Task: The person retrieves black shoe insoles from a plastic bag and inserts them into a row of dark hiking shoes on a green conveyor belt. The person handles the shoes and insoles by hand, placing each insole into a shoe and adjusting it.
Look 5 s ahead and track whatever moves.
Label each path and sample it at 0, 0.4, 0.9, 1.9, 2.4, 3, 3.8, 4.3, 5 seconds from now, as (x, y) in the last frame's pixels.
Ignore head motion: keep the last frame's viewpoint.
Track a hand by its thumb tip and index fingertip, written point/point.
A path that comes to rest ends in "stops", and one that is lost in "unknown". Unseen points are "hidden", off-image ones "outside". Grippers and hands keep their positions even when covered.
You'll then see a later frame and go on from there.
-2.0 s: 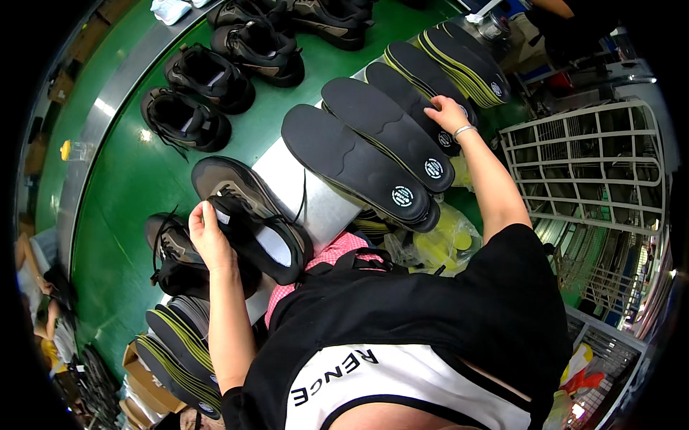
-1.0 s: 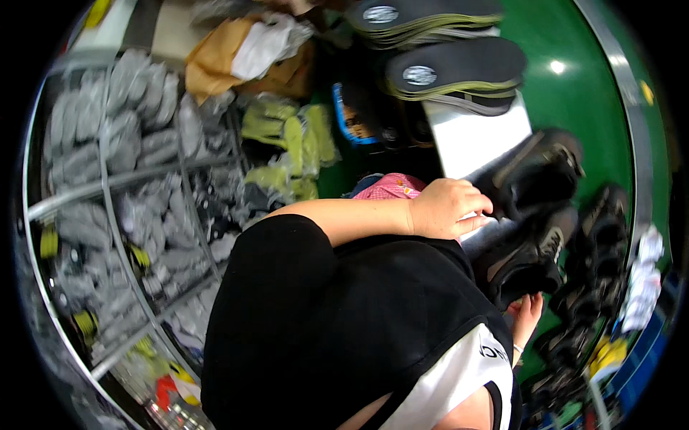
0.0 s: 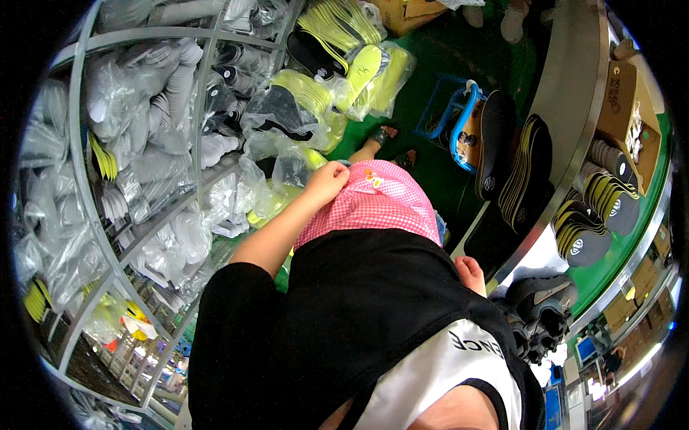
stack of black insoles: (308, 54) (308, 54) (308, 54) (304, 50) (300, 53) (301, 65) (303, 69) (318, 42) (318, 42)
stack of black insoles: (327, 56) (327, 56) (327, 56) (346, 47) (357, 56) (353, 67) (342, 58) (323, 45) (323, 45)
left hand: (345, 173)/(343, 173) (341, 165)/(343, 166) (303, 87)/(303, 91) (297, 51)/(294, 49) (294, 61)/(296, 51) (293, 63)/(296, 60) (293, 61)/(293, 61) (301, 79)/(296, 79) (343, 142)/(342, 137)
right hand: (459, 259)/(455, 257) (450, 223)/(448, 220) (369, 132)/(378, 125) (353, 66)/(353, 65) (363, 85)/(361, 82) (360, 84)/(361, 83) (346, 70)/(349, 67) (375, 138)/(382, 136) (356, 247)/(356, 248)

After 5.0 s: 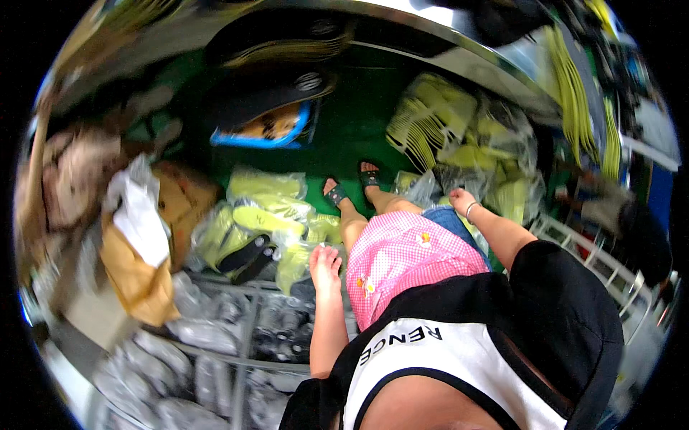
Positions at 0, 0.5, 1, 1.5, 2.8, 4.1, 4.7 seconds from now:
left hand: (321, 249)/(319, 247) (341, 184)/(337, 182) (418, 162)/(411, 159) (427, 168)/(420, 166) (454, 225)/(448, 223) (478, 213)/(473, 211) (465, 212)/(463, 215)
right hand: (448, 199)/(449, 196) (436, 268)/(433, 272) (426, 273)/(423, 274) (411, 273)/(409, 271) (447, 253)/(454, 252) (421, 268)/(419, 269) (419, 259)/(415, 259)

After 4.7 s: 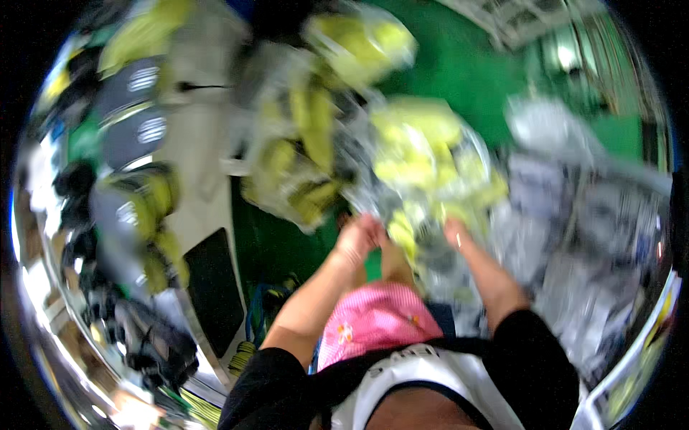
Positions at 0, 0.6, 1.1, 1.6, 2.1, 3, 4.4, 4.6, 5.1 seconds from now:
clear plastic bag of insoles: (425, 150) (423, 145) (411, 141) (406, 135) (400, 136) (404, 145) (414, 148) (416, 149) (411, 156)
stack of black and yellow insoles: hidden hidden (420, 171) (426, 172) (412, 162) (367, 151) (403, 168) (390, 171) (400, 168)
stack of black and yellow insoles: hidden hidden hidden hidden hidden hidden (473, 177) (458, 184) (445, 179)
left hand: (373, 219)/(378, 221) (410, 136)/(415, 139) (359, 116)/(376, 112) (378, 129)/(383, 124) (393, 163)/(404, 170) (358, 138)/(376, 135) (387, 174)/(385, 173) (389, 162)/(389, 169) (376, 163)/(371, 162)
right hand: (444, 223)/(445, 225) (427, 143)/(426, 138) (426, 146)/(421, 125) (451, 172)/(439, 161) (427, 162)/(420, 159) (400, 142)/(404, 132) (451, 148)/(454, 143) (446, 152)/(450, 148) (433, 153)/(437, 145)

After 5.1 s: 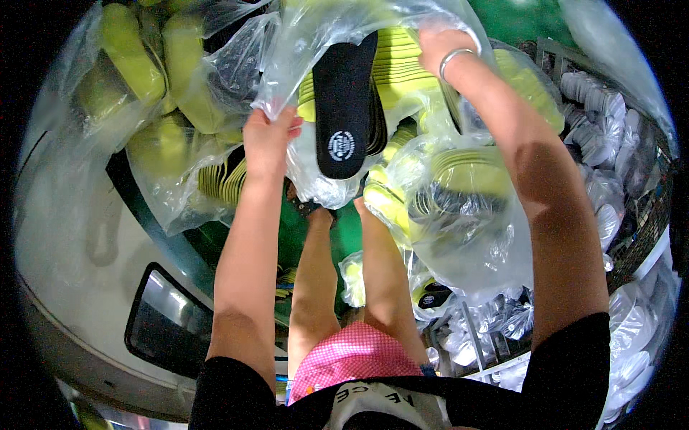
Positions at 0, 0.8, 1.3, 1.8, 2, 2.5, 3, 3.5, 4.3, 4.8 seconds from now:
dark hiking shoe: hidden (147, 393) (147, 393) (150, 394) (152, 391) (115, 370) (107, 360) hidden hidden hidden
dark hiking shoe: hidden (127, 388) (127, 388) (127, 388) (132, 389) (91, 365) (84, 350) hidden hidden hidden
dark hiking shoe: hidden (105, 374) (105, 374) (105, 374) (110, 378) (71, 364) hidden hidden hidden hidden
stack of black and yellow insoles: (348, 102) (348, 102) (348, 102) (348, 102) (348, 102) (348, 102) (348, 102) (348, 102) (353, 103) (364, 123)
stack of black and yellow insoles: (452, 97) (454, 254) (454, 254) (454, 254) (454, 254) (454, 254) (454, 254) (454, 254) (457, 82) (431, 53)
left hand: (297, 107)/(290, 104) outside outside (145, 404)/(155, 399) (140, 391)/(147, 386) (97, 371)/(103, 367) (89, 365)/(95, 359) unknown
right hand: (422, 53)/(427, 37) (376, 390)/(361, 366) unknown

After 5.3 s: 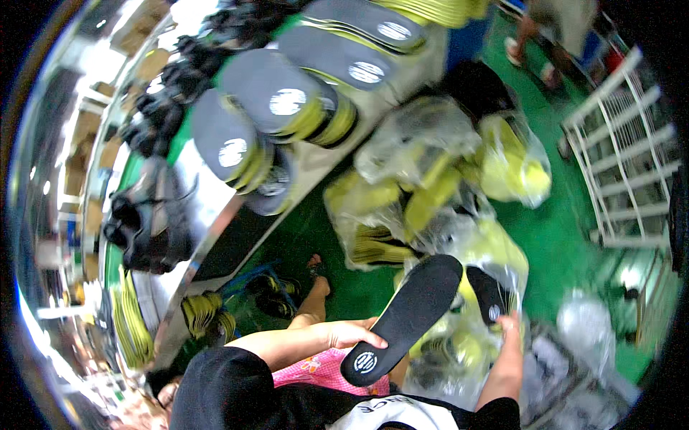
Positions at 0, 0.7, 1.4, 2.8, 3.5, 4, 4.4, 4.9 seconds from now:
dark hiking shoe: (164, 204) (164, 204) (164, 204) (115, 209) (126, 195) stops
dark hiking shoe: (135, 231) (135, 231) (135, 231) (91, 227) (79, 240) (79, 240) (79, 240) (107, 239)
stack of black and yellow insoles: (404, 319) (395, 312) (254, 101) (283, 94) stops
stack of black and yellow insoles: (490, 293) (510, 294) (271, 79) (213, 85) stops
black insole with yellow underside: hidden hidden hidden (210, 54) (95, 220) (103, 229) (105, 218) (126, 225)
left hand: (385, 346)/(398, 326) (327, 378)/(366, 323) (223, 112)/(238, 124) (101, 233)/(85, 239) (91, 233)/(96, 221) (101, 240)/(103, 231) (104, 237)/(109, 235) (117, 222)/(121, 222)
right hand: (495, 320)/(511, 312) (511, 324)/(508, 322) (273, 98)/(320, 73) (206, 81)/(215, 41) (101, 216)/(97, 211) (107, 226)/(102, 221) (105, 211)/(104, 208) (128, 228)/(132, 224)

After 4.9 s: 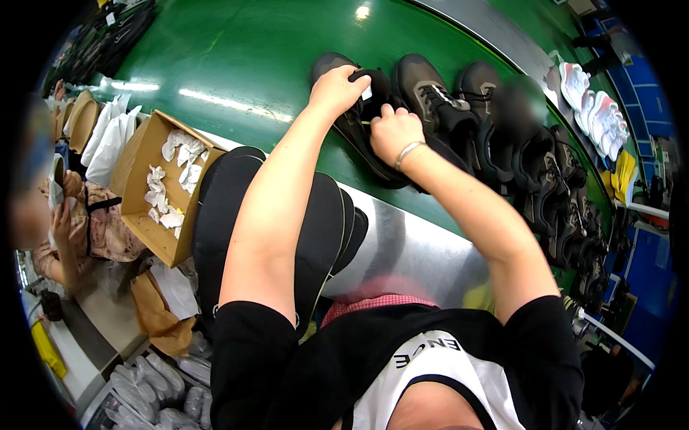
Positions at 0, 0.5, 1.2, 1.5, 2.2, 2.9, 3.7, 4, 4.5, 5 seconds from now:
dark hiking shoe: (428, 107) (428, 107) (428, 107) (428, 107) (428, 107) (415, 128) (411, 119) (404, 133) (402, 134) (395, 139)
dark hiking shoe: (361, 118) (355, 118) (349, 119) (348, 118) (350, 108) (273, 83) stops
black insole with yellow underside: (377, 116) (387, 138) (368, 124) (364, 120) hidden hidden hidden hidden hidden hidden
black insole with yellow underside: hidden hidden hidden hidden hidden (526, 338) (539, 248) (492, 201) (418, 153) (414, 149)
left hand: (368, 80)/(360, 75) (357, 81)/(355, 80) (356, 81)/(352, 76) (351, 81)/(347, 75) (336, 78)/(337, 65) (399, 104)/(394, 76) (419, 100)/(419, 75) (415, 103)/(410, 93) (408, 106)/(401, 106) (408, 108)/(400, 103)
right hand: (381, 135)/(385, 134) (414, 169)/(425, 168) (374, 145)/(377, 144) (378, 150)/(377, 148) (370, 172)/(364, 151) (529, 334)/(526, 347) (554, 266)/(541, 264) (484, 211)/(478, 202) (422, 194)/(431, 167) (423, 167)/(425, 163)

